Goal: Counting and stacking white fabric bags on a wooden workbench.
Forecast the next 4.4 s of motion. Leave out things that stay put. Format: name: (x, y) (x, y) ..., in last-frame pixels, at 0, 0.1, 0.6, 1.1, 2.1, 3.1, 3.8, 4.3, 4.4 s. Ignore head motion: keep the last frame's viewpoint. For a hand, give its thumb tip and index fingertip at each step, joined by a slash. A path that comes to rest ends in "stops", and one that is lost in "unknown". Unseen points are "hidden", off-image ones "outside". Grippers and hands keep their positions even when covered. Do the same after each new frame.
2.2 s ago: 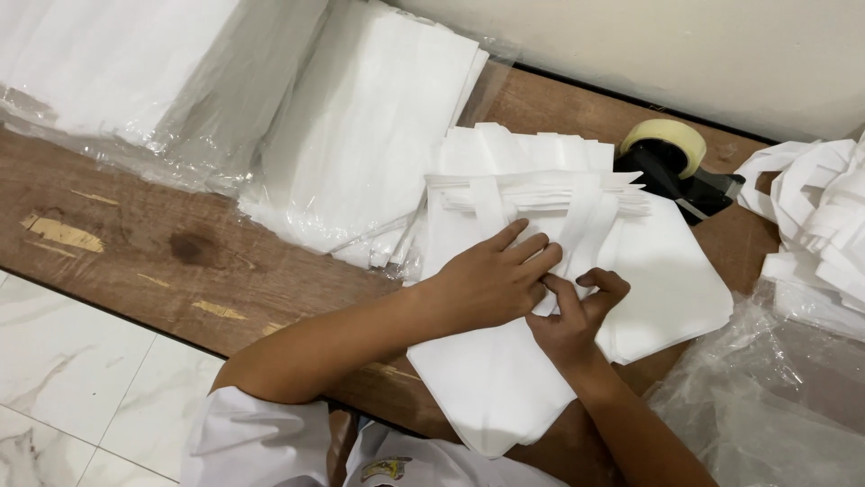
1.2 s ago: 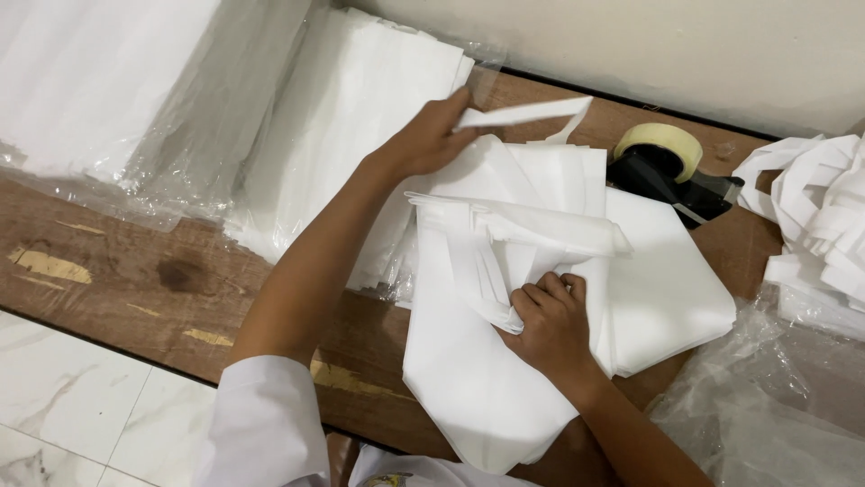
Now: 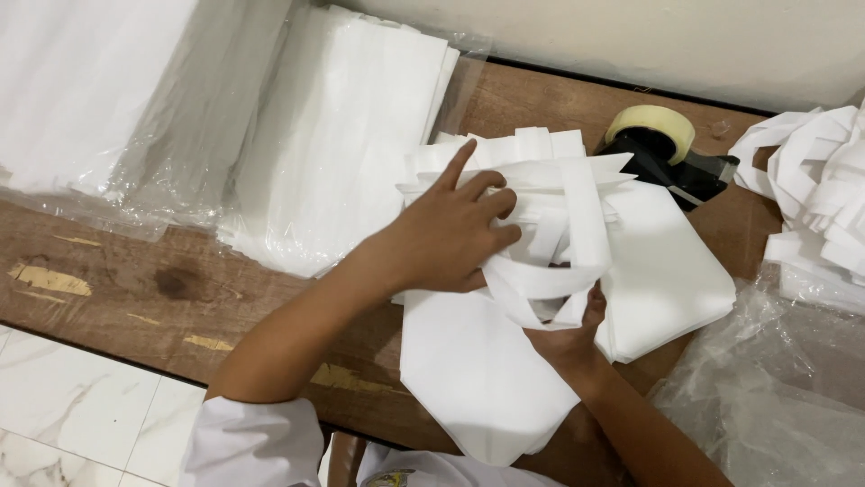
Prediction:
left hand: (485, 267)/(504, 236) (483, 285)/(500, 254) (468, 290)/(493, 241) (417, 184)/(476, 171) (485, 249)/(506, 237) (422, 195)/(473, 182) (451, 196)/(492, 184) (445, 193)/(468, 191) (453, 179)/(472, 171)
right hand: (513, 290)/(544, 291) (514, 283)/(546, 283) (506, 293)/(522, 303) (504, 299)/(522, 306) (515, 294)/(538, 299) (515, 312)/(523, 313) (518, 314)/(523, 318) (523, 319)/(529, 324) (524, 320)/(528, 323)

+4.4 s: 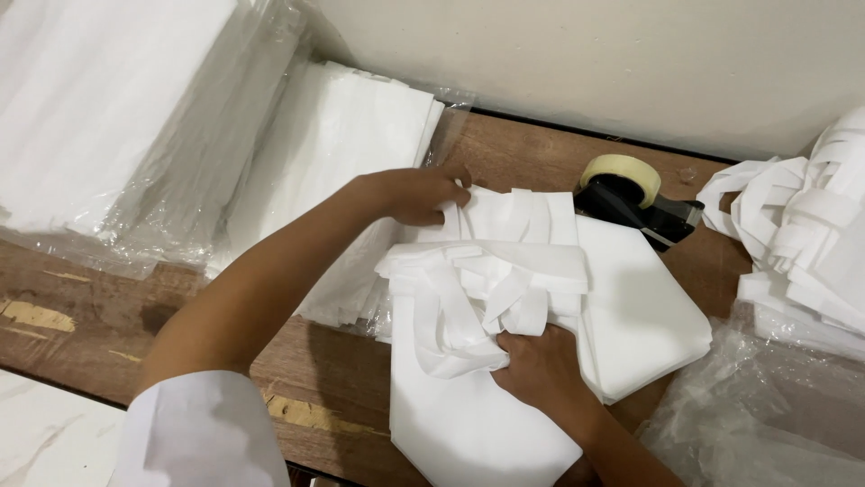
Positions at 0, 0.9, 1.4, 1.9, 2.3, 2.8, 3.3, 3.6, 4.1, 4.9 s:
bundle of white fabric bags with handles: (487, 345) (477, 352) (476, 359) (505, 345) (548, 348) (558, 330) (564, 336) (561, 349) (577, 344) (606, 339)
left hand: (437, 219)/(455, 212) (448, 356)/(490, 283) (463, 247)/(497, 217) (500, 275)/(517, 248) (479, 328)/(486, 162) (492, 242)/(470, 148) (483, 244)/(467, 211) (479, 255)/(459, 225) (465, 268)/(474, 210) (552, 277)/(540, 183)
right hand: (508, 357)/(512, 361) (532, 348)/(531, 317) (542, 295)/(564, 193) (590, 305)/(655, 176) (679, 266)/(691, 233) (749, 229)/(772, 200) (746, 220)/(769, 192) (789, 221)/(775, 227) (775, 209)/(785, 213) outside

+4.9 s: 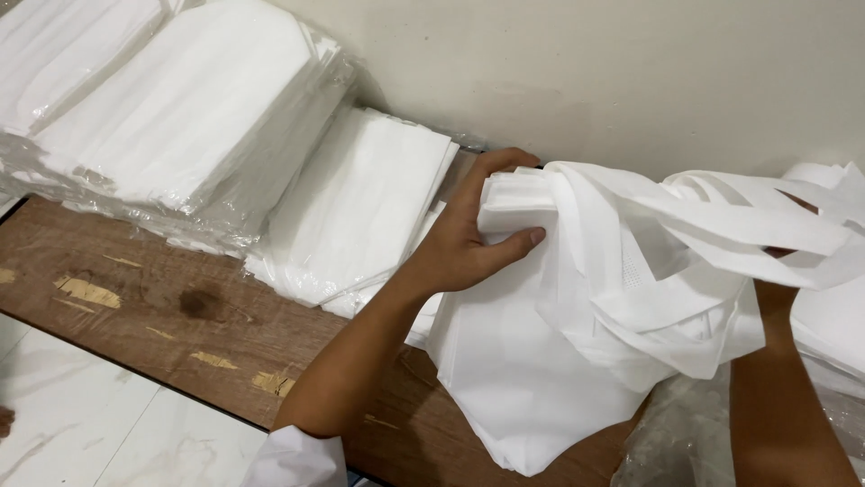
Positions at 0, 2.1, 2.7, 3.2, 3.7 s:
bundle of white fabric bags with handles: (581, 298) (482, 159) (488, 129) (638, 111) (656, 154)
left hand: (536, 228)/(528, 156) (473, 148)/(393, 9) (460, 112)/(391, 161) (528, 117)/(547, 84) (609, 197)/(634, 180)
right hand: (787, 182)/(773, 185) (511, 115)/(619, 38) unknown

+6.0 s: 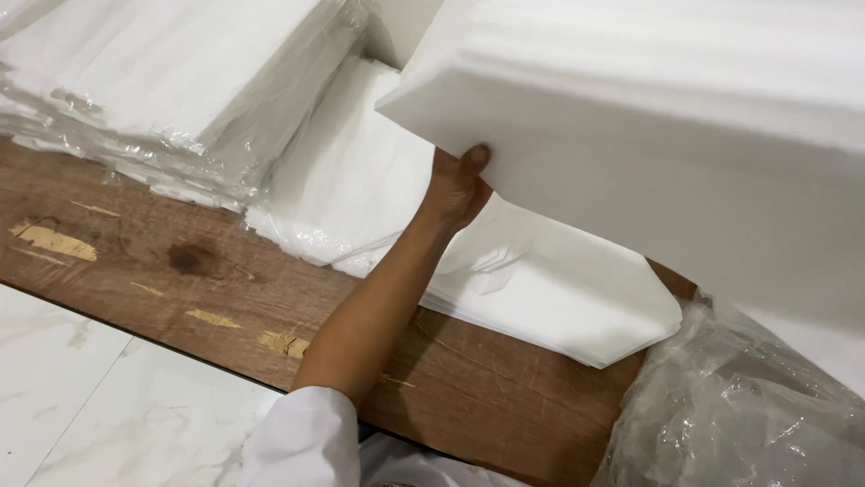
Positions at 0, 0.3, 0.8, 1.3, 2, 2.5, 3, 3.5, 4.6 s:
bundle of white fabric bags with handles: (662, 142) (631, 213) (567, 263) stops
clear plastic packaging bag: hidden hidden hidden hidden (797, 477) outside outside (831, 225) (358, 192)
left hand: (487, 137)/(486, 93) (470, 171)/(445, 142) (461, 234)/(432, 211) (446, 235)/(458, 211) (741, 421)/(839, 429) (720, 409)/(802, 425) outside (803, 112)/(820, 57) (329, 271)/(279, 235)

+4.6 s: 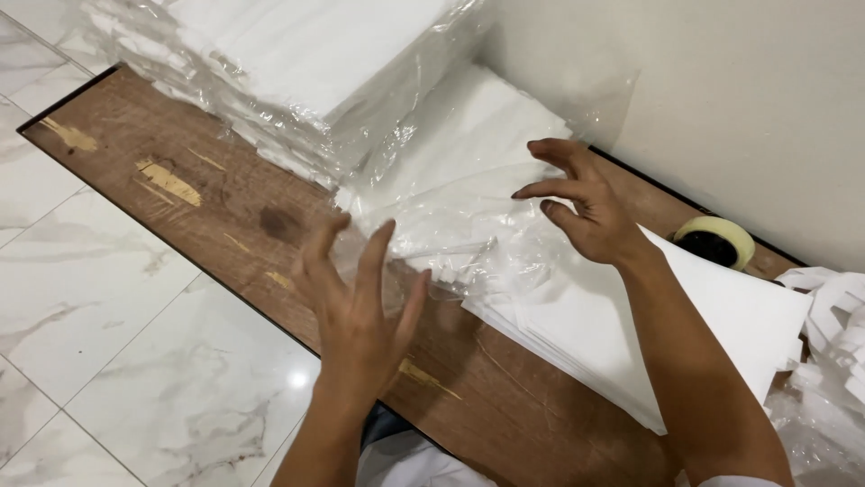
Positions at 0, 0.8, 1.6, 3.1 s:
bundle of white fabric bags with handles: (649, 318) (633, 313) (639, 314) (674, 340)
flat stack of white fabric bags: (574, 358) (574, 358) (620, 371) (664, 358)
clear plastic packaging bag: (473, 203) (478, 221) (483, 228) (511, 216)
left hand: (427, 272)/(396, 230) (546, 399)/(530, 357) (587, 365)/(554, 343) (612, 345)/(605, 358)
right hand: (547, 204)/(521, 199) (643, 248)/(624, 207) (633, 273)/(621, 234) (689, 302)/(702, 261)

